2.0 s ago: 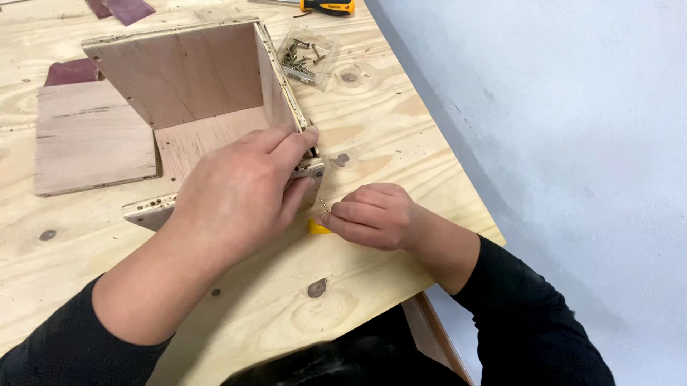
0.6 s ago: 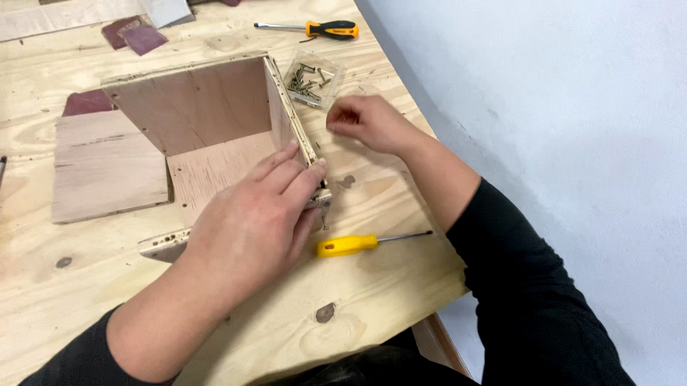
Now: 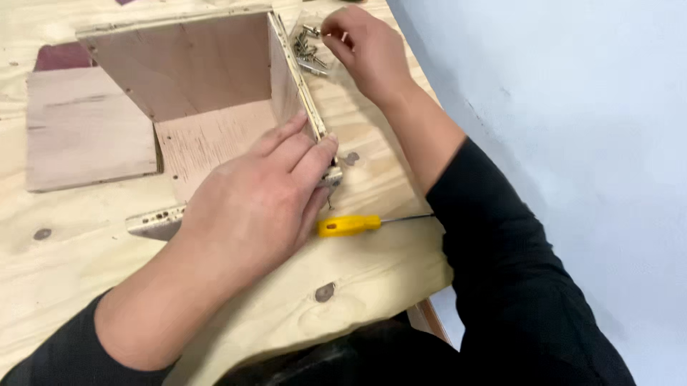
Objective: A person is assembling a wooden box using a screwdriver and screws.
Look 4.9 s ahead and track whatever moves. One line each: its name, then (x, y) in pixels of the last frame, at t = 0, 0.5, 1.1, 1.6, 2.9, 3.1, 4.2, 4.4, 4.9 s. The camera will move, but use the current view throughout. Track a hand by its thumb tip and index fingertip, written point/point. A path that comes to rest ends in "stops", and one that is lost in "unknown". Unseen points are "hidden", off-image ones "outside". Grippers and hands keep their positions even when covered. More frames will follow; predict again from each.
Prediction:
open plywood box: (220, 127) (219, 140) (219, 139) (218, 140) (222, 132) stops
yellow-handled Phillips screwdriver: (375, 222) (375, 222) (375, 222) (375, 222) (413, 263) (408, 262) (403, 257) stops
brass wood screw: (330, 203) (330, 203) (330, 203) (330, 203) (330, 203) (330, 203) (346, 196) stops
brass wood screw: (324, 34) (326, 224) (323, 217) (321, 212) (335, 200) stops
left hand: (329, 190)/(331, 143) (331, 188)/(329, 144) (322, 189)/(321, 156) (314, 181)/(313, 154) (330, 171)/(328, 142) (332, 168)/(319, 153) (342, 173)/(329, 147) (340, 174)/(342, 128) (346, 175)/(341, 127)
right hand: (325, 44)/(328, 45) (334, 232)/(338, 242) (327, 225)/(333, 208) (323, 219)/(330, 211) (420, 288)/(426, 261) (413, 287)/(422, 260) (403, 273)/(417, 263) (408, 267)/(419, 254) (403, 269)/(416, 256)

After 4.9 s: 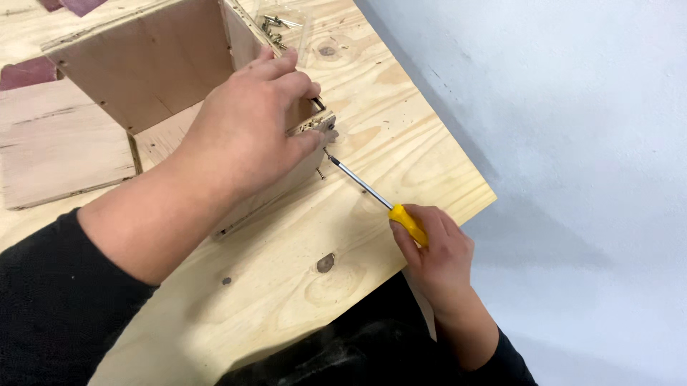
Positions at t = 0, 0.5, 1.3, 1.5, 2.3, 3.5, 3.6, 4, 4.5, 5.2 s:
open plywood box: (200, 110) (201, 110) (201, 112) (201, 112) (216, 108) (202, 112) (202, 111) (206, 106) (204, 100) (198, 103)
yellow-handled Phillips screwdriver: (394, 210) (390, 216) (381, 224) (386, 220) (384, 221) (375, 222) (377, 221) (380, 217) (377, 220) (372, 217)
brass wood screw: (326, 153) (325, 151) (330, 151) (331, 152) (359, 138) (340, 150) (340, 151) (352, 141) (342, 127) (329, 128)
left hand: (327, 140)/(315, 96) (327, 140)/(317, 97) (327, 140)/(316, 98) (326, 140)/(316, 98) (319, 140)/(316, 97) (316, 135)/(313, 93) (319, 135)/(313, 92) (324, 136)/(311, 95) (316, 135)/(303, 102) (329, 132)/(299, 97)
right hand: (394, 226)/(405, 213) (390, 230)/(404, 217) (388, 252)/(390, 225) (391, 239)/(403, 229) (393, 252)/(401, 226) (393, 245)/(376, 231) (386, 253)/(383, 230) (387, 249)/(396, 218) (396, 237)/(382, 229) (386, 222)/(361, 231)

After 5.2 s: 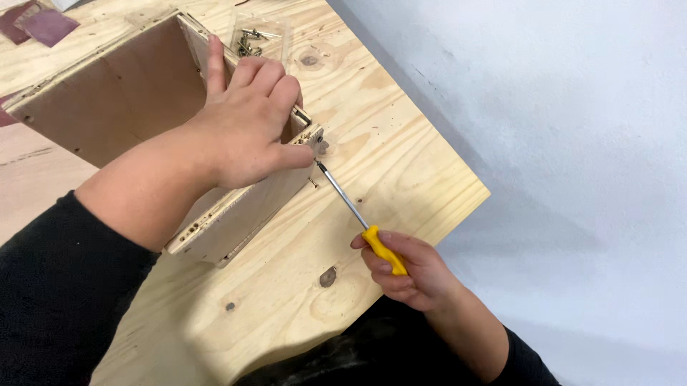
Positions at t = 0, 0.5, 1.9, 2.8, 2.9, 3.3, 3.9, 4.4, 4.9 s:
yellow-handled Phillips screwdriver: (367, 229) (379, 216) (377, 217) (380, 211) (373, 209) (372, 214) (358, 222) (381, 224) (384, 201)
right hand: (381, 233)/(357, 244) (380, 230)/(380, 220) (375, 231)/(387, 214) (377, 220)/(385, 201) (375, 219)/(365, 220) (381, 232)/(374, 214) (362, 220)/(340, 225) (395, 252)/(391, 222) (404, 227)/(402, 201)

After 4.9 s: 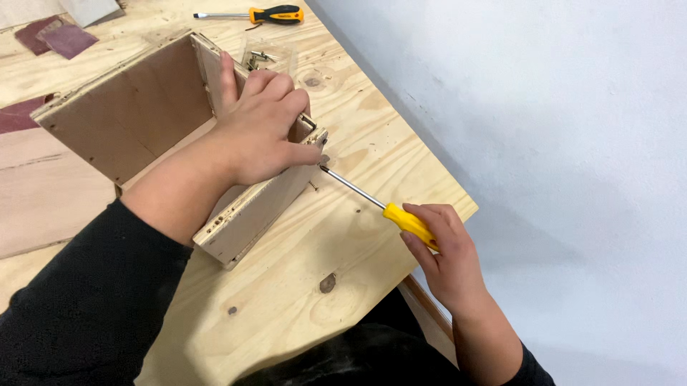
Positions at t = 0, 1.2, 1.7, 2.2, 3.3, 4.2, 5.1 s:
yellow-handled Phillips screwdriver: (386, 209) (378, 212) (372, 215) (374, 211) (374, 234) (369, 225) (359, 222)
right hand: (405, 234)/(403, 210) (391, 232)/(395, 217) (394, 230)/(366, 233) (385, 219)/(368, 225) (382, 248)/(383, 232) (374, 237)/(378, 222) (362, 225)/(371, 230)

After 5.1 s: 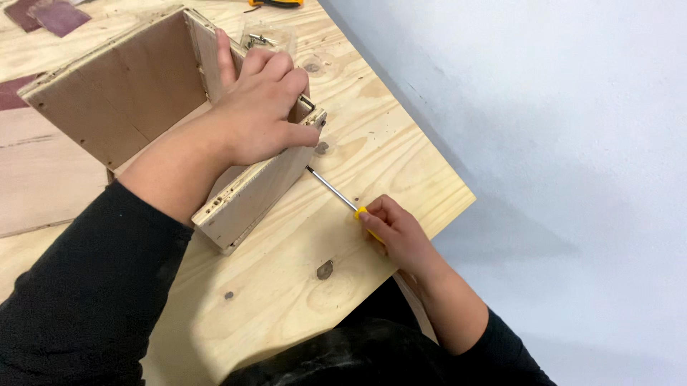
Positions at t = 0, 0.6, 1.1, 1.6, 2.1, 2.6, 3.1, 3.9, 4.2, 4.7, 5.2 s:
open plywood box: (186, 129) (204, 147) (234, 174) (253, 166) (272, 170) (279, 145) (290, 120) (294, 116) (292, 115) stops
yellow-handled Phillips screwdriver: (357, 211) (378, 219) (363, 215) (378, 159) (295, 80) (432, 118) (460, 193) (454, 205) (449, 205) (450, 204) (442, 193)
brass wood screw: hidden hidden hidden (101, 153) (305, 254) (342, 228) (379, 167) (374, 164) (372, 164) stops
left hand: (316, 132)/(294, 110) (339, 106)/(304, 79) (150, 21)/(170, 63) (96, 103)/(154, 117) (292, 290)/(273, 220) (346, 225)/(309, 199) (377, 166)/(348, 149) stops
right hand: (361, 214)/(370, 220) (376, 236)/(387, 236) (330, 247)/(351, 218) (345, 185)/(362, 180) (276, 113)/(290, 107) (402, 133)/(415, 140) (461, 207)/(464, 189) (453, 213)/(468, 198) (449, 213)/(463, 198) (451, 209)/(465, 196) (450, 210)/(448, 199)

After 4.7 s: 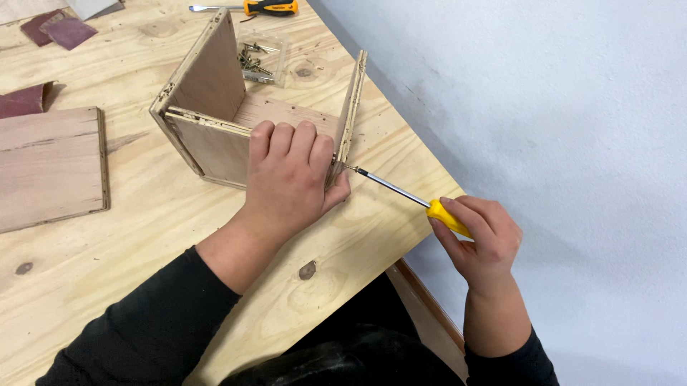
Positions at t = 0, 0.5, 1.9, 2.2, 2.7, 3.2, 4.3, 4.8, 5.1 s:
yellow-handled Phillips screwdriver: (430, 207) (423, 196) (353, 154) (369, 156) (370, 148) (373, 148) (376, 143) (369, 139) (385, 153)
left hand: (346, 168)/(315, 154) (344, 167)/(315, 155) (325, 171)/(329, 157) (325, 173)/(325, 162) (323, 170)/(323, 160) (326, 169)/(321, 158) (328, 175)/(315, 163) (342, 177)/(314, 160) (346, 172)/(312, 160)
right hand: (432, 212)/(443, 199) (431, 213)/(429, 202) (349, 177)/(356, 163) (349, 171)/(353, 163) (355, 168)/(352, 164) (354, 169)/(351, 166) (352, 174)/(352, 166) (348, 171)/(355, 169) (394, 163)/(386, 158)

